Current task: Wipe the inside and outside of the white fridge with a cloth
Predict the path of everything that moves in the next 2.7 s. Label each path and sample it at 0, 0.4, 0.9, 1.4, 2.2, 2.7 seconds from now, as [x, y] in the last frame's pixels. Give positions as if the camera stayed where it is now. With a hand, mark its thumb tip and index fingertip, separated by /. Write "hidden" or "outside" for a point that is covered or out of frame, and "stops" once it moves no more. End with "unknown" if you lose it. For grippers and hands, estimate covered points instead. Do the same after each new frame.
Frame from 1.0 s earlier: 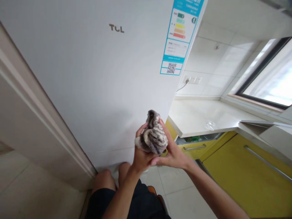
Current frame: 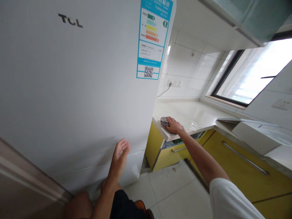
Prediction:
gray patterned cloth: [166, 122] [168, 123] [169, 124] [171, 126] stops
white upper fridge door: [80, 91] [80, 91] [80, 91] [80, 92] [85, 92] [90, 91]
left hand: [128, 144]/[126, 139] [99, 142]/[104, 144] [64, 152]/[62, 150] [46, 151]/[14, 149] [48, 154]/[21, 151] [48, 154]/[20, 153]
right hand: [165, 126]/[166, 117] [164, 126]/[166, 117] [163, 126]/[166, 118] [160, 131]/[163, 122] stops

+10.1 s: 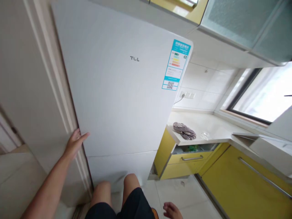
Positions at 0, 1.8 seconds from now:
gray patterned cloth: [184, 131] [184, 138]
white upper fridge door: [123, 100] [115, 103]
left hand: [90, 131]/[84, 129] [80, 165]/[70, 163]
right hand: [163, 202]/[165, 205] [187, 141]/[184, 131]

